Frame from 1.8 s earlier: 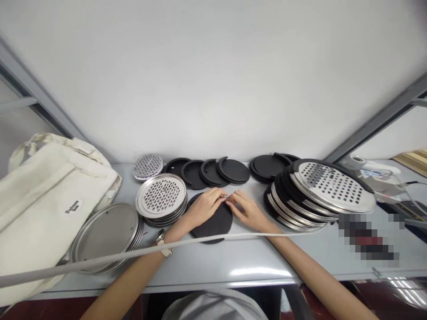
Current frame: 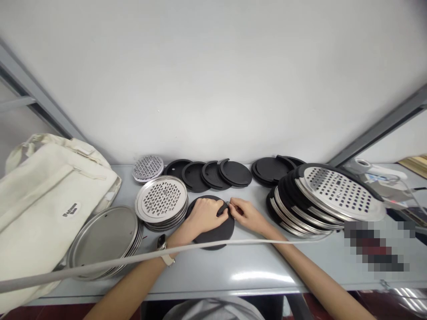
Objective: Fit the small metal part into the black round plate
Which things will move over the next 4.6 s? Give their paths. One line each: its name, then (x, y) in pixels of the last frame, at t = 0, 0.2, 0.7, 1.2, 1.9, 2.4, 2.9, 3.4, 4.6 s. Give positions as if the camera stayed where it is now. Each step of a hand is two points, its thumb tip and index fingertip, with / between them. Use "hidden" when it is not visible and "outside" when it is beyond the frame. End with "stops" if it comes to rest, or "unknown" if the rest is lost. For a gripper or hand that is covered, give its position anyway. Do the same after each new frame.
left hand: (226, 209)/(220, 210) (226, 209)/(220, 210) (225, 211)/(220, 211) (224, 211)/(222, 203) (226, 211)/(226, 206) (226, 212)/(223, 208) (226, 212)/(228, 205) stops

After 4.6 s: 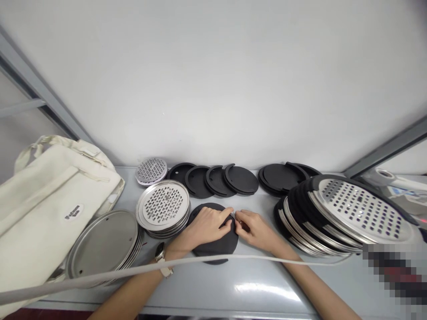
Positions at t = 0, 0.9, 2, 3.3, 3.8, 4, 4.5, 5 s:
left hand: (229, 222)/(231, 214) (230, 221)/(228, 215) (229, 222)/(231, 214) (228, 221)/(239, 202) (229, 221)/(240, 204) stops
right hand: (237, 223)/(240, 228) (237, 221)/(237, 227) (235, 219)/(231, 221) (235, 220)/(237, 227) stops

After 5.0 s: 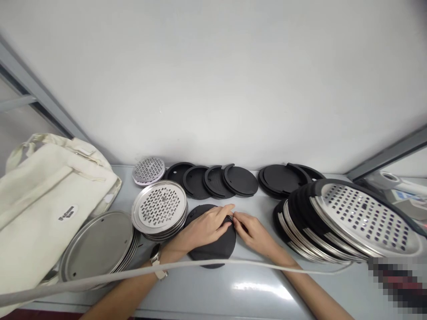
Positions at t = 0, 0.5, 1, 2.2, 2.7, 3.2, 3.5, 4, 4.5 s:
left hand: (229, 223)/(236, 208) (228, 223)/(233, 208) (229, 223)/(232, 211) (228, 223)/(233, 209) (230, 225)/(237, 211) (233, 227)/(241, 218) (233, 227)/(238, 218) (234, 228)/(235, 223) (236, 228)/(238, 228)

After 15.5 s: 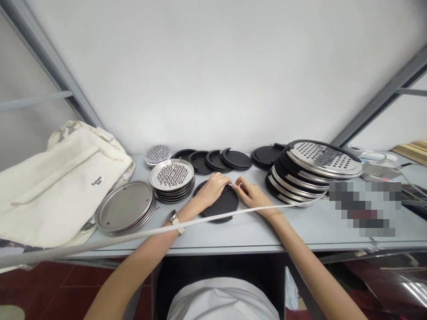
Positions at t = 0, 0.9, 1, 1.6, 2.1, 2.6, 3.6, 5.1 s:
left hand: (227, 182)/(232, 187) (226, 181)/(233, 177) (230, 186)/(231, 179) (230, 192)/(225, 193) (230, 192)/(225, 193) (230, 192)/(226, 193) (231, 190)/(226, 192) (230, 190)/(233, 181)

